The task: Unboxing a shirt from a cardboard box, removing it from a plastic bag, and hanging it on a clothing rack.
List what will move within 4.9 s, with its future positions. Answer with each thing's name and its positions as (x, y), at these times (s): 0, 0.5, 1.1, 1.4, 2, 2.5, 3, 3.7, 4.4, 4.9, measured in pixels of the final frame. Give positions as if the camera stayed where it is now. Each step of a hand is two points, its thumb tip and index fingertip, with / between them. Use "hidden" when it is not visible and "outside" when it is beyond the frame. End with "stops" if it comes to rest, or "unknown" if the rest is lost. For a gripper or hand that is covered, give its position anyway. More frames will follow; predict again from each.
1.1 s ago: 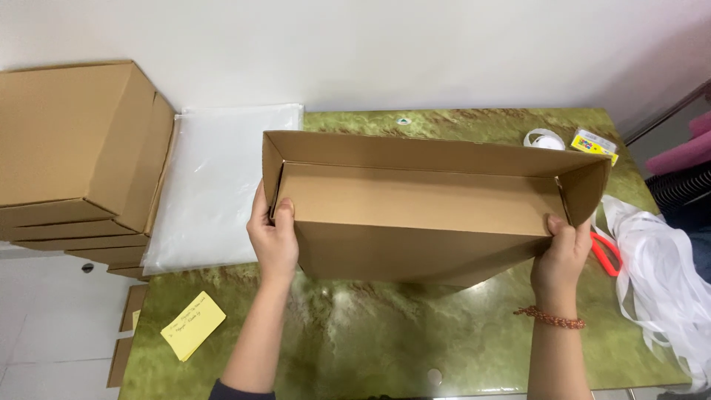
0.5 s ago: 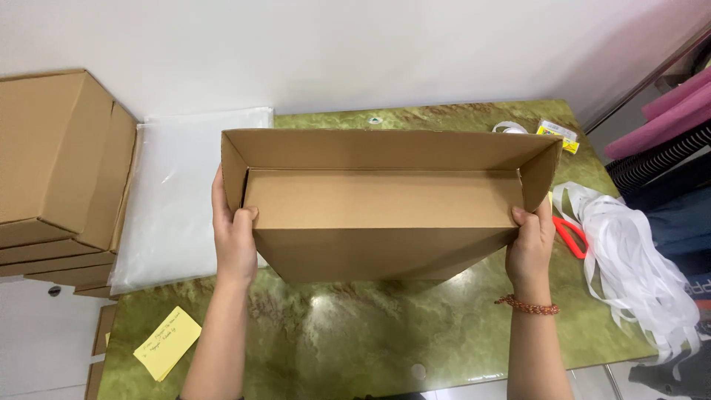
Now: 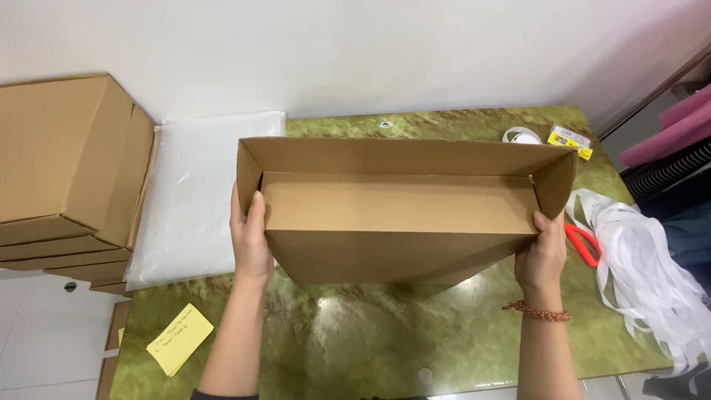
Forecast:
brown cardboard mailer box: (400, 217) (409, 224) (404, 225) (402, 222) (387, 239) (247, 207) outside outside outside outside
left hand: (264, 192)/(246, 164) (222, 198)/(260, 171) (218, 193)/(268, 176) (266, 207)/(265, 177) (171, 257)/(221, 231) (150, 375)/(102, 346) outside (43, 251)/outside (36, 234)/outside (192, 357)/(176, 325)
right hand: (541, 216)/(549, 185) (556, 217)/(541, 178) (554, 226)/(534, 179) (528, 219)/(533, 185) (548, 192)/(534, 153) (427, 135)/(390, 120) (122, 218)/(119, 199) (23, 203)/(54, 181) (71, 243)/(79, 237) (199, 302)/(204, 297)

